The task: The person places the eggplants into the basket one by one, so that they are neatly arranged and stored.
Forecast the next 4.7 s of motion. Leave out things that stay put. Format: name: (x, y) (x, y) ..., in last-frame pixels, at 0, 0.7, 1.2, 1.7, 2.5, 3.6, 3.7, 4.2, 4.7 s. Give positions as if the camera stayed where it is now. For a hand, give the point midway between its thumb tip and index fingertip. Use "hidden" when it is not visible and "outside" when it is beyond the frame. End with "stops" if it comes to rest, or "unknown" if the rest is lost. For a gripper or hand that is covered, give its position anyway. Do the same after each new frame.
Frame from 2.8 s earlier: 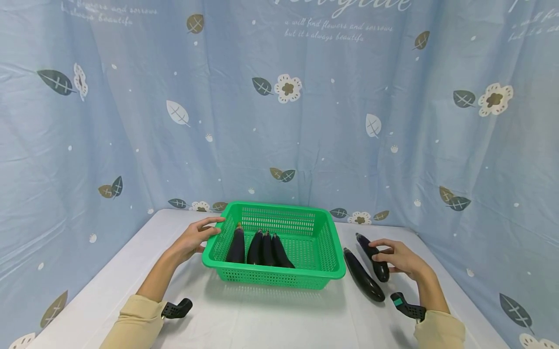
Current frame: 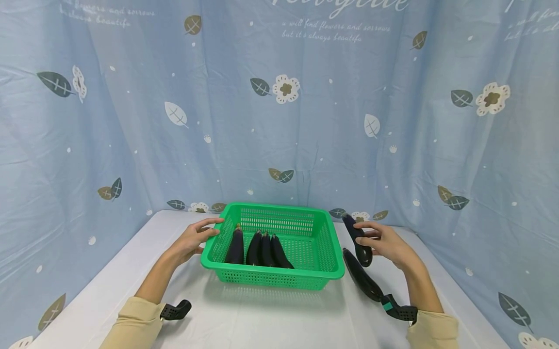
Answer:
dark purple eggplant: (358, 239) (342, 237) (335, 235) (322, 233) (306, 241) (296, 252) (295, 253) stops
right hand: (355, 234) (339, 232) (332, 231) (318, 229) (300, 237) (288, 249) (288, 250) (285, 252) (283, 257)

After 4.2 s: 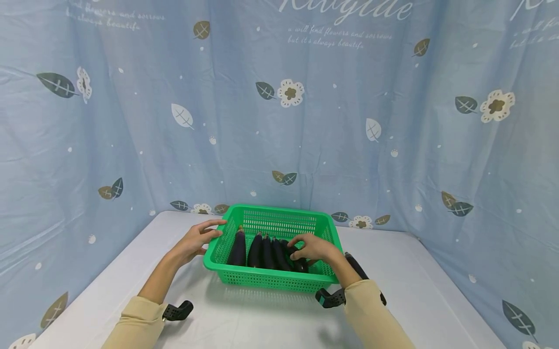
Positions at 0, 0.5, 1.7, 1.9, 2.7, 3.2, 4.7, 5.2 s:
right hand: (287, 255) (285, 259) (290, 258) (293, 255) (311, 242) (334, 239) (355, 265) (355, 272)

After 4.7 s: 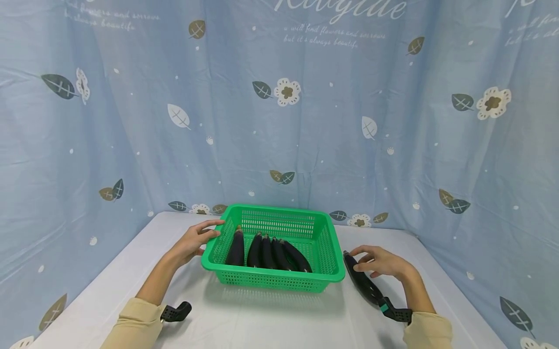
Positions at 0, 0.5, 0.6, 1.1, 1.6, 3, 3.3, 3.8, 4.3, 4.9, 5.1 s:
dark purple eggplant: (362, 279) (362, 279) (362, 279) (361, 279) (361, 279) (362, 277) (363, 274) (364, 268) (364, 264) (364, 258) (363, 256)
right hand: (352, 265) (353, 272) (353, 272) (353, 274) (354, 275) (354, 272) (355, 269) (357, 261) (358, 256) (358, 249) (357, 248)

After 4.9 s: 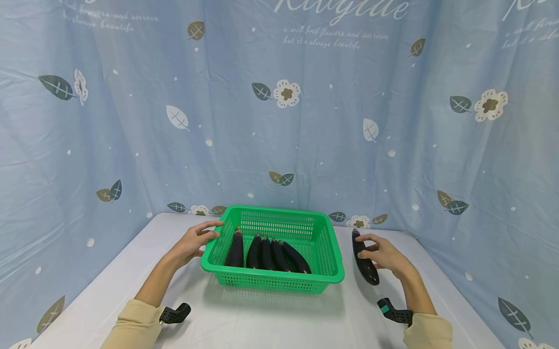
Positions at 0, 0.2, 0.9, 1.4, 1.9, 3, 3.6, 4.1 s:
dark purple eggplant: (363, 259) (363, 257) (357, 251) (353, 251) (348, 248) (340, 242) (329, 240) (320, 241)
right hand: (358, 250) (357, 249) (352, 242) (348, 240) (343, 237) (334, 231) (322, 230) (312, 232)

